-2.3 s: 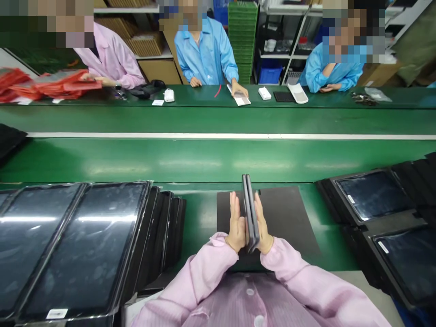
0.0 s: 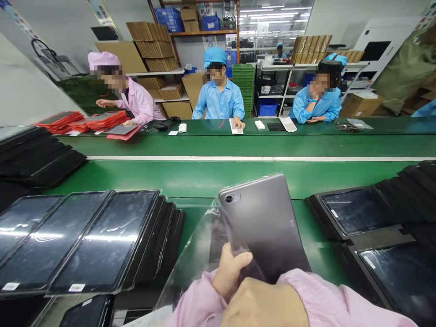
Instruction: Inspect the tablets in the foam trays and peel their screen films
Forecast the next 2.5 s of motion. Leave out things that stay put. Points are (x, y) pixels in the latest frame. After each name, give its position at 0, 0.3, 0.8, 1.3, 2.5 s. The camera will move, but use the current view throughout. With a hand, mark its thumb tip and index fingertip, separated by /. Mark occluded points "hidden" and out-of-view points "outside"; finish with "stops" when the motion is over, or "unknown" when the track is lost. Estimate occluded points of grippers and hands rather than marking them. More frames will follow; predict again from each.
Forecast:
gray tablet with clear film: (264, 227) (257, 234) (253, 238) (218, 235) hidden
gray tablet with clear film: hidden hidden hidden (284, 218) (266, 222)
left hand: (251, 251)/(247, 240) (246, 244)/(243, 236) (236, 234)/(235, 234) (210, 244)/(207, 241) (246, 250)/(247, 242)
right hand: outside (289, 217)/(296, 228) (270, 231)/(267, 227) (277, 235)/(276, 220) unknown

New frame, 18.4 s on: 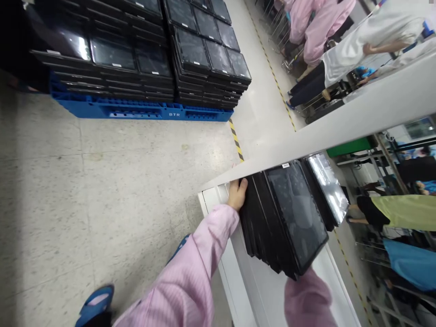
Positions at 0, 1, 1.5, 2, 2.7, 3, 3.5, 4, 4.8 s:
short stack of black foam trays with tablets: (283, 220) (279, 218) (270, 208) (267, 221) (269, 226) (270, 233) stops

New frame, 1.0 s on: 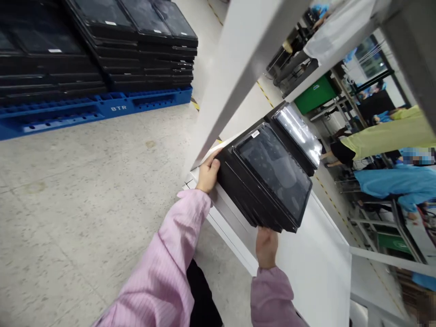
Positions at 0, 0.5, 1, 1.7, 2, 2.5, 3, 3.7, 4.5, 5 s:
short stack of black foam trays with tablets: (262, 182) (253, 175) (252, 188) (255, 193) (257, 198) (255, 199) (254, 199) (255, 198) (255, 193) (284, 191)
right hand: (270, 223)/(258, 208) (246, 222)/(257, 211) (247, 217)/(259, 205) (248, 217)/(258, 205) (248, 227)/(259, 208) (274, 233)/(282, 210) (271, 235)/(283, 216) (265, 226)/(281, 210) (265, 221)/(272, 209) outside

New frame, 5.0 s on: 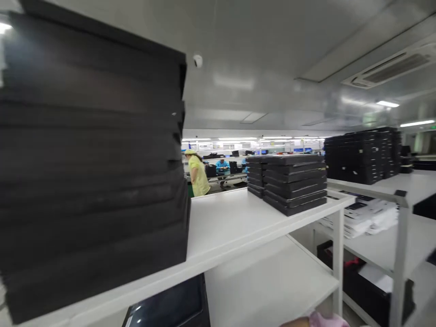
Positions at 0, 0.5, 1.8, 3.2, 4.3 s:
right hand: outside (334, 179)/(321, 180) (310, 159)/(303, 155) (306, 204)/(297, 200) (312, 154)/(314, 159)

